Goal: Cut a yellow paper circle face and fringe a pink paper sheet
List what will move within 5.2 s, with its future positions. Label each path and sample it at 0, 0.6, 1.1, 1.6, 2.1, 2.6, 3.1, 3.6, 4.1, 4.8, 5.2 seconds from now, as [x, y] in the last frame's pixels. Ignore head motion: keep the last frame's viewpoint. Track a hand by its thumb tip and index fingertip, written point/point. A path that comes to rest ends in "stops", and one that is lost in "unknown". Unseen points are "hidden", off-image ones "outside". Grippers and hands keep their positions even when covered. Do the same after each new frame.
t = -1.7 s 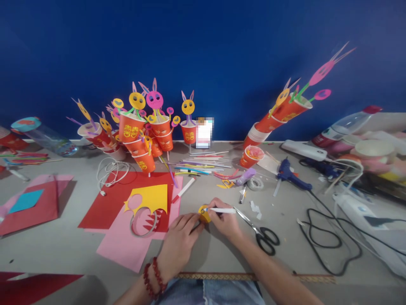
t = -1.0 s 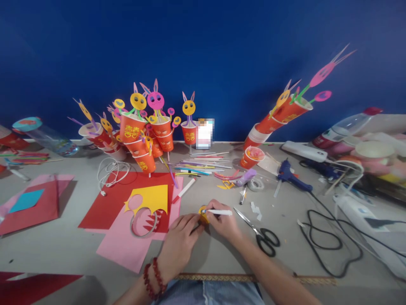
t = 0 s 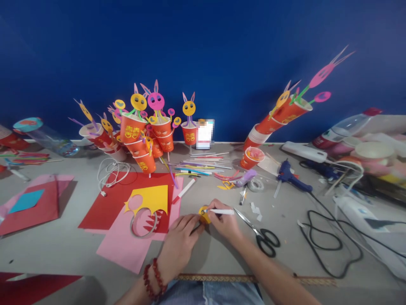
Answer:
white marker with blue tip: [220, 211] [219, 212] [219, 212] [219, 212] [220, 211] [220, 211] [221, 211] [221, 211] [230, 208] [226, 211] [226, 211]
right hand: [210, 211]/[210, 215] [210, 212]/[209, 216] [210, 212]/[209, 216] [210, 212]/[209, 216] [210, 211]/[210, 216] [210, 210]/[210, 215] [210, 210]/[210, 215] [210, 211]/[210, 216] [218, 207]/[217, 210] [216, 210]/[216, 214] [215, 210]/[216, 214]

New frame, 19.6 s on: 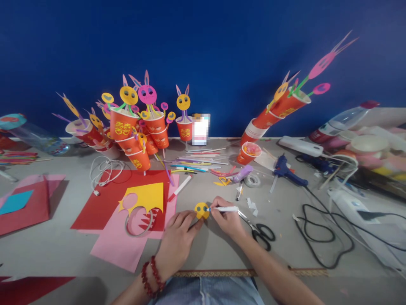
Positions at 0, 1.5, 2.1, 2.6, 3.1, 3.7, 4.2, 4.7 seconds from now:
right hand: [214, 208]/[214, 213] [208, 209]/[207, 211] stops

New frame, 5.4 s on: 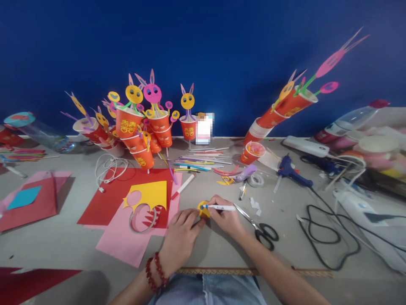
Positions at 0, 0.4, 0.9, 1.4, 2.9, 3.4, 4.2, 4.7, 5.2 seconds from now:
white marker with blue tip: [220, 207] [220, 208] [234, 202] [239, 203] [236, 245] [244, 252] [245, 230] [218, 175] [215, 174]
left hand: [197, 229]/[207, 220] [196, 229]/[208, 220] [193, 229]/[209, 219] [193, 228]/[209, 219] [208, 249]/[215, 230] [207, 231]/[223, 219] [220, 226]/[221, 228] [206, 177]/[205, 178] [202, 181]/[202, 178]
right hand: [211, 208]/[209, 211] [211, 208]/[210, 212] [221, 199]/[220, 202] [225, 198]/[224, 200] [218, 244]/[220, 249] [227, 240]/[232, 248] [221, 221]/[223, 230] [248, 194]/[250, 199] [261, 200]/[262, 208]

